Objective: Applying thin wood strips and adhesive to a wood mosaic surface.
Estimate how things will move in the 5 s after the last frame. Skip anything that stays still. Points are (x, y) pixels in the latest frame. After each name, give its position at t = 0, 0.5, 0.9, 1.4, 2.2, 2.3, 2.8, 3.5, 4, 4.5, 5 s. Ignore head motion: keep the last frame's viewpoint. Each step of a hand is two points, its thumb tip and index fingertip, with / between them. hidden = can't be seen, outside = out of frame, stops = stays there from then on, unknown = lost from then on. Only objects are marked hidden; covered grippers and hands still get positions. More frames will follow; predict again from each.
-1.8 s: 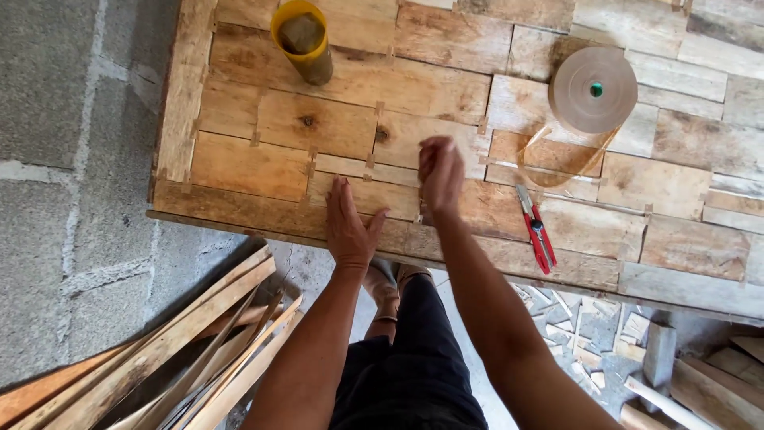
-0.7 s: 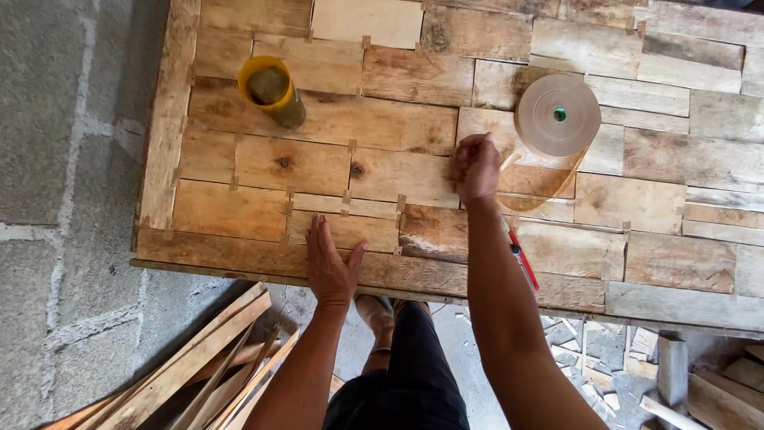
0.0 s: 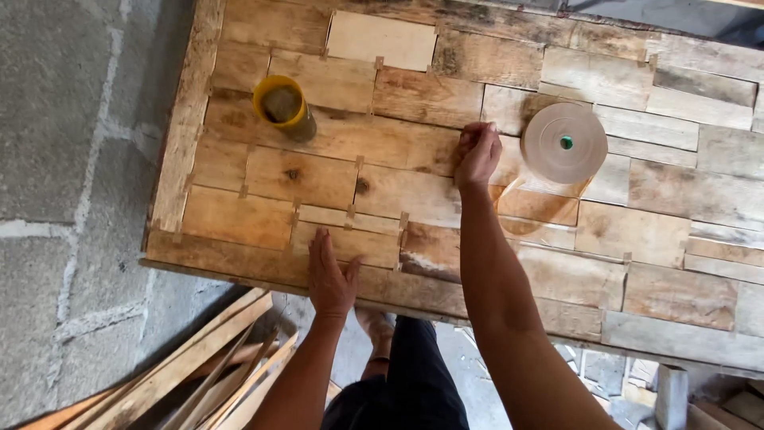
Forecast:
left hand: (361, 255)/(325, 231) (373, 240)/(390, 232) (430, 198)/(471, 205) (465, 185)/(470, 174) (486, 193)/(475, 156) (487, 192)/(476, 155) (491, 196)/(476, 154) (494, 197)/(476, 156) stops
right hand: (498, 126)/(474, 134) (476, 183)/(476, 172) (499, 199)/(494, 176) (523, 188)/(528, 173) (489, 133)/(491, 112) (488, 133)/(487, 111) (481, 132)/(480, 114) (479, 132)/(479, 117) (477, 134)/(477, 122) (478, 142)/(474, 121) (482, 155)/(479, 120)

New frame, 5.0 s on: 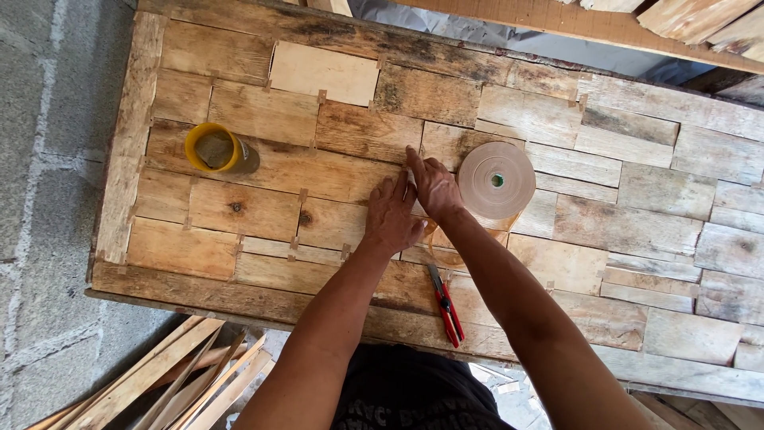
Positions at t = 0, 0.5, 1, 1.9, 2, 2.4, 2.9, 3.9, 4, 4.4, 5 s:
left hand: (421, 223)/(408, 186) (419, 229)/(407, 184) (424, 225)/(403, 187) (416, 216)/(394, 179) (408, 216)/(394, 179) (402, 210)/(396, 181) (418, 202)/(407, 178) (420, 189)/(418, 152) (413, 185)/(415, 154) (410, 188)/(423, 157) (410, 149)/(419, 112)
right hand: (416, 178)/(411, 145) (412, 157)/(420, 151) (406, 157)/(415, 157) (405, 97)/(392, 103) (400, 101)/(388, 106) (440, 91)/(411, 100) (489, 268)/(489, 261) (517, 310)/(557, 320) (516, 310)/(558, 317) stops

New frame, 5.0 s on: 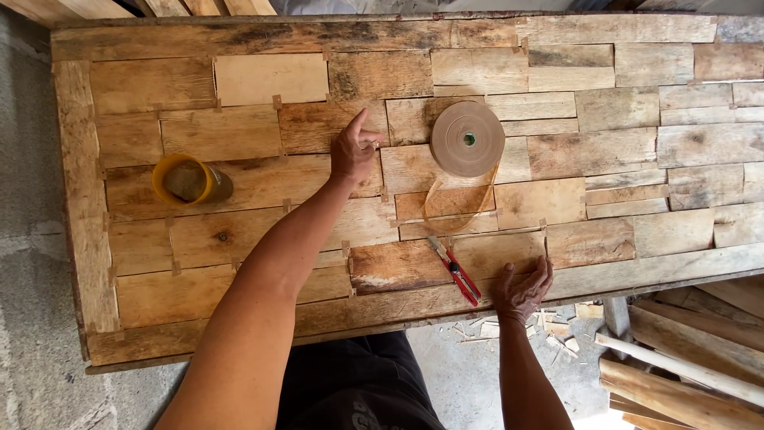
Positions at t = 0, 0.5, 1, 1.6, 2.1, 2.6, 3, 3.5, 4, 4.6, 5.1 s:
left hand: (368, 141)/(366, 103) (370, 153)/(349, 123) (373, 205)/(365, 184) (329, 217)/(345, 214) (366, 230)/(343, 194) (371, 215)/(370, 207) (367, 215)/(368, 216) (370, 217)/(368, 218) (373, 212)/(367, 205) (385, 202)/(365, 171) (383, 199)/(367, 168)
right hand: (510, 264)/(543, 256) (515, 268)/(549, 260) (399, 217)/(408, 197) (377, 221)/(375, 213) (386, 210)/(382, 205) (382, 215)/(373, 212) (383, 215)/(373, 204) (373, 213)/(367, 207) (382, 162)/(381, 162) (366, 149)/(363, 154) (365, 146)/(362, 151)

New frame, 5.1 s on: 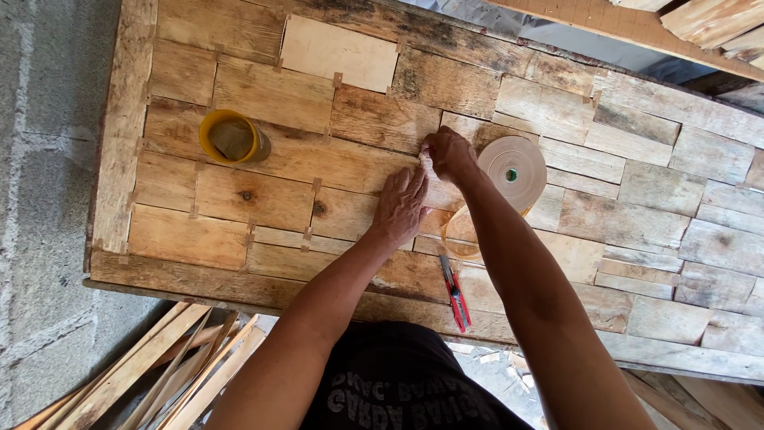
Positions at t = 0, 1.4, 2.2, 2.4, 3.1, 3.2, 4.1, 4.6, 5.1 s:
left hand: (429, 209)/(424, 173) (438, 209)/(422, 167) (438, 219)/(422, 166) (436, 221)/(421, 166) (435, 223)/(423, 167) (437, 223)/(424, 168) (436, 230)/(421, 172) (436, 228)/(421, 172) (431, 207)/(422, 183)
right hand: (429, 148)/(423, 152) (438, 150)/(422, 137) (421, 145)/(438, 133) (417, 147)/(438, 133) (431, 148)/(437, 132) (431, 148)/(438, 133) (415, 147)/(438, 128) (409, 147)/(436, 130) (478, 200)/(482, 196)

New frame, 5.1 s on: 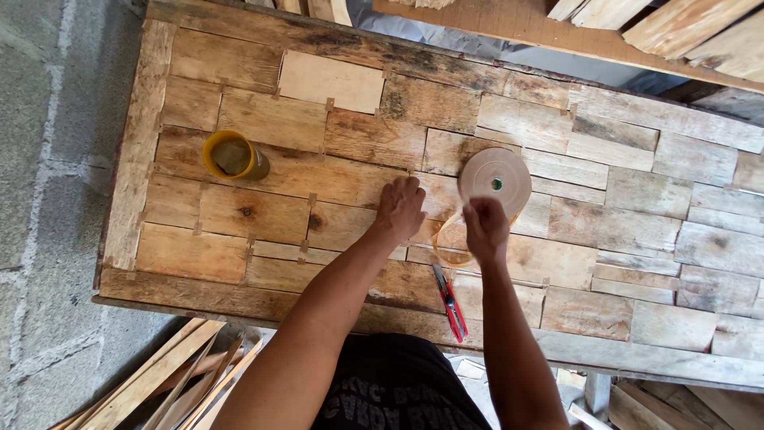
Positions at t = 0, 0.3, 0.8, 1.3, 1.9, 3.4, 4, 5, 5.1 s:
yellow plastic cup: (234, 156) (234, 156) (234, 156) (234, 156) (241, 159) (367, 177) (362, 173) stops
red utility knife: (450, 302) (450, 302) (450, 302) (450, 302) (450, 302) (450, 302) (448, 288) (540, 323) (543, 312)
left hand: (424, 216)/(415, 195) (413, 210)/(408, 195) (238, 322)/(240, 328) (201, 314)/(219, 291) (274, 174)/(209, 160) (379, 195)/(362, 168) (361, 209)/(328, 187) (514, 218)/(508, 215) (512, 212)/(508, 213)
right hand: (467, 207)/(471, 203) (511, 292)/(514, 289) (593, 360)/(606, 372) (596, 376)/(609, 387) (590, 406)/(604, 421) (515, 406)/(538, 419) (434, 305)/(448, 294) (561, 350)/(570, 339) (566, 338)/(580, 330)

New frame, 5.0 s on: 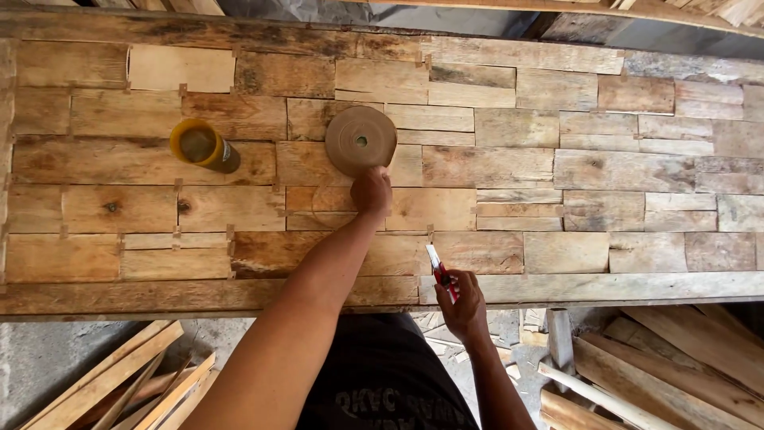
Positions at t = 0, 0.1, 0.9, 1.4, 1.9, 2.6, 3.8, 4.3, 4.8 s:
roll of brown paper tape: (361, 141) (361, 141) (361, 141) (361, 141) (361, 141) (361, 141) (366, 140) (369, 140) (484, 120)
red utility knife: (443, 274) (443, 261) (385, 195) (377, 198) (374, 206) (417, 177) (363, 169) (361, 173) (462, 150)
strip of brown paper tape: hidden hidden hidden hidden hidden (343, 242) (297, 264) (284, 268) (276, 261)
left hand: (390, 175)/(386, 174) (385, 169)/(384, 172) (355, 203)/(340, 180) (353, 210)/(329, 179) (351, 228)/(362, 196) (353, 219)/(350, 217) (272, 247)/(252, 228) (259, 247)/(236, 226) (249, 244)/(223, 226)
right hand: (438, 285)/(445, 273) (441, 273)/(453, 262) (387, 211)/(385, 190) (385, 213)/(361, 191) (383, 223)/(360, 203) (406, 203)/(403, 177) (360, 196)/(361, 128) (362, 184)/(362, 135) (458, 152)/(485, 118)

